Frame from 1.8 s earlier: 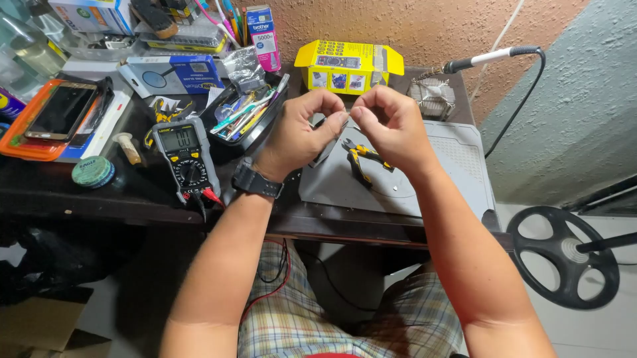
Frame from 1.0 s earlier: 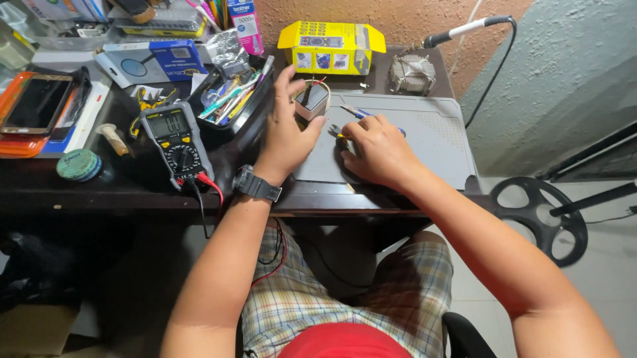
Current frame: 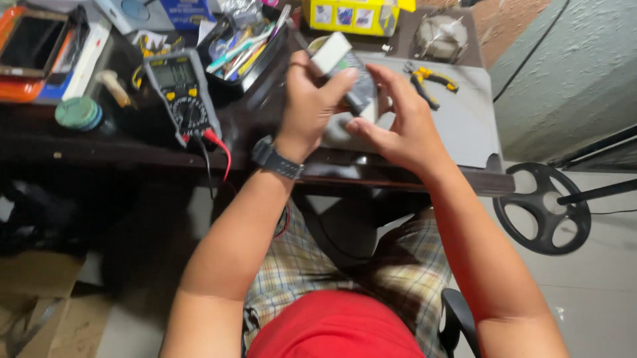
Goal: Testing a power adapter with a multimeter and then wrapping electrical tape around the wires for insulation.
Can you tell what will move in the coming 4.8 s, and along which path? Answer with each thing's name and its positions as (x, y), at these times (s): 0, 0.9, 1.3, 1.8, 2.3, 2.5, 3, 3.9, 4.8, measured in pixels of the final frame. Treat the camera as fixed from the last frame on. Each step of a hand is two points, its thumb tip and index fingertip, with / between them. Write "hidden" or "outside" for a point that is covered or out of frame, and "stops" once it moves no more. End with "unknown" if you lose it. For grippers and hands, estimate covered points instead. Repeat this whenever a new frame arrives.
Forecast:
black power adapter with white taped ends: (346, 76) (362, 115) (346, 112) stops
black AC power cord: (338, 249) (338, 249) (338, 249) (338, 249) (338, 249) (338, 249) (429, 255) (490, 231) (361, 189)
left hand: (352, 71)/(329, 61) (297, 229)/(298, 228) (352, 248)/(354, 242) (389, 264)/(389, 260) (433, 284)/(433, 282) (435, 283)/(434, 281) (428, 281)/(422, 279) (401, 260)/(388, 253) (348, 228)/(368, 202)
right hand: (352, 122)/(369, 68) (371, 138)/(375, 127) (403, 239)/(400, 234) (452, 280)/(449, 272) (458, 298)/(457, 292) (448, 303)/(449, 295) (443, 283)/(444, 278) unknown

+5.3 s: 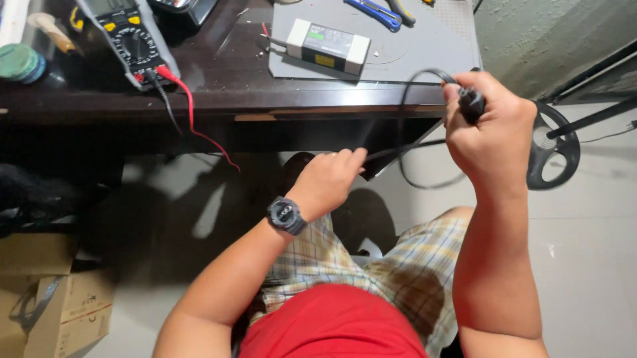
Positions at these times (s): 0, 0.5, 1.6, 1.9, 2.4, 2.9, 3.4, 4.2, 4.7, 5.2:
black power adapter with white taped ends: (327, 48) (327, 48) (327, 48) (327, 48) (327, 48) (315, 24) (280, 36) (289, 32) (295, 30) (295, 32)
black AC power cord: (408, 147) (398, 163) (405, 151) (401, 159) (328, 154) (334, 122) (325, 128) (322, 113) (325, 114) (326, 117)
left hand: (353, 170)/(359, 162) (372, 163)/(375, 162) (357, 170)/(341, 172) (334, 157)/(331, 159) (336, 92)/(334, 83) (324, 38)/(322, 51) (262, 5)/(289, 19) (276, 9)/(301, 6) (291, 12)/(309, 31) (297, 19)/(296, 28)
right hand: (445, 93)/(442, 91) (391, 176)/(378, 142) (467, 129)/(458, 123) (454, 144)/(446, 133) (368, 74)/(373, 49) (334, 61)/(352, 24) (362, 61)/(346, 38) (368, 57)/(358, 43) (365, 62)/(359, 42) (359, 69)/(359, 46)

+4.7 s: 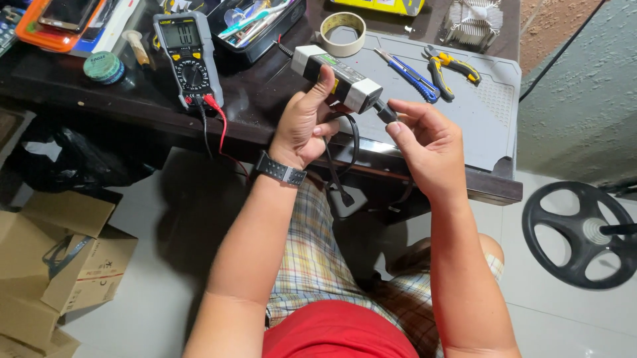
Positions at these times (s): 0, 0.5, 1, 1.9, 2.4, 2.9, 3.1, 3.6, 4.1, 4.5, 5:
black power adapter with white taped ends: (336, 79) (338, 79) (336, 80) (334, 79) (339, 95) (374, 85) (377, 92) (384, 90) (407, 103) (416, 106) (446, 108)
black AC power cord: (354, 154) (356, 156) (356, 152) (362, 152) (421, 168) (444, 187) (456, 211) (473, 236) (477, 216) (479, 204) (460, 213)
left hand: (329, 70)/(345, 86) (336, 73)/(337, 79) (343, 72)/(338, 74) (340, 73)/(335, 72) (342, 82)/(345, 85) (372, 96)/(394, 87) (378, 96)/(393, 74) (389, 92)/(397, 72) (412, 104)/(406, 81) (425, 110)/(416, 81) (404, 106)/(406, 72)
right hand: (391, 125)/(390, 106) (386, 129)/(391, 108) (384, 129)/(391, 113) (383, 123)/(391, 108) (334, 192)/(346, 164) (490, 220)/(470, 209) (581, 252)/(591, 220) outside (441, 139)/(450, 106) (452, 143)/(459, 114) (454, 153)/(474, 114)

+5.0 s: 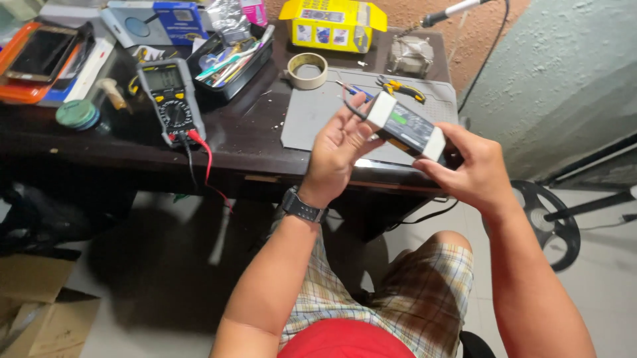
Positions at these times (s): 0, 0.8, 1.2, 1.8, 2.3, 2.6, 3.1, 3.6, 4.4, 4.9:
black power adapter with white taped ends: (406, 127) (410, 127) (428, 127) (410, 132) (397, 125) (389, 127) (397, 110) (389, 110) (390, 111) (400, 117)
black AC power cord: (433, 214) (443, 212) (494, 118) (468, 152) (444, 191) (431, 202) (436, 196) (454, 162) (427, 148) (438, 155)
left hand: (373, 128)/(369, 101) (353, 120)/(354, 116) (392, 140)/(386, 118) (379, 132)/(364, 117) (359, 122)/(327, 108) (318, 129)/(293, 106) (385, 137)/(372, 122) (381, 107)/(374, 97) (377, 112)/(375, 107) (374, 139)/(368, 137)
right hand: (419, 164)/(429, 130) (429, 152)/(446, 117) (464, 124)/(469, 110) (432, 151)/(447, 118) (418, 150)/(423, 121) (409, 143)/(412, 113) (416, 139)/(428, 101) (416, 119)/(409, 132) (420, 124)/(413, 109) (433, 120)/(423, 125)

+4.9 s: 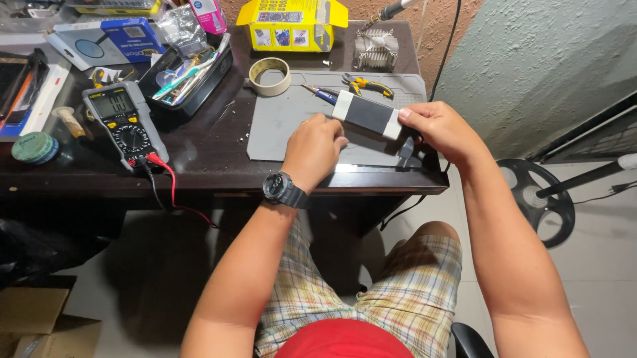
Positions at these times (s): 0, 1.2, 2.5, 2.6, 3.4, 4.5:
black power adapter with white taped ends: (368, 115) (351, 125) (343, 133) (345, 132) (339, 129) (339, 129)
black AC power cord: (410, 151) (435, 146) (390, 179) (386, 183) (376, 197) (375, 186)
left hand: (343, 141)/(337, 139) (362, 142)/(373, 117) (359, 140)/(370, 128) (357, 132)/(363, 119) (338, 135)/(355, 125) (346, 146)/(355, 136)
right hand: (401, 116)/(392, 121) (454, 141)/(449, 124) (415, 131)/(412, 141) (411, 135)/(403, 140) (388, 138)/(388, 137) (391, 137)/(386, 131)

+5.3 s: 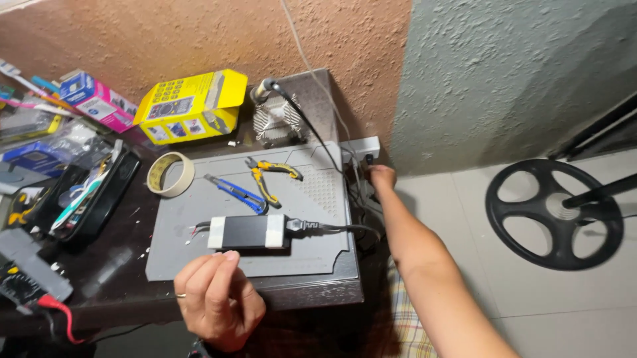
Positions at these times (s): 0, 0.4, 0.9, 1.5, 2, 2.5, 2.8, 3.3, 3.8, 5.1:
black power adapter with white taped ends: (247, 233) (247, 233) (247, 233) (243, 231) (239, 242) (243, 239) (248, 235) (243, 228) (240, 226) (222, 230)
black AC power cord: (366, 229) (364, 230) (373, 211) (342, 244) (282, 230) (284, 228) (286, 225) (293, 224) (300, 223) (254, 291)
left hand: (227, 266)/(233, 254) (223, 265)/(231, 252) (203, 269)/(205, 257) (174, 288)/(177, 274) (156, 304)/(170, 286) (158, 299)/(173, 280) (139, 292)/(149, 275) (133, 259)/(141, 251) (115, 267)/(129, 260) (212, 220)/(221, 217)
right hand: (369, 167)/(368, 165) (370, 166)/(372, 165) (384, 165)/(384, 156) (282, 244)/(256, 206) (276, 251)/(250, 212) (279, 249)/(256, 211) (286, 246)/(258, 212) (272, 245)/(246, 210) (252, 238)/(225, 227) (189, 222)/(180, 219)

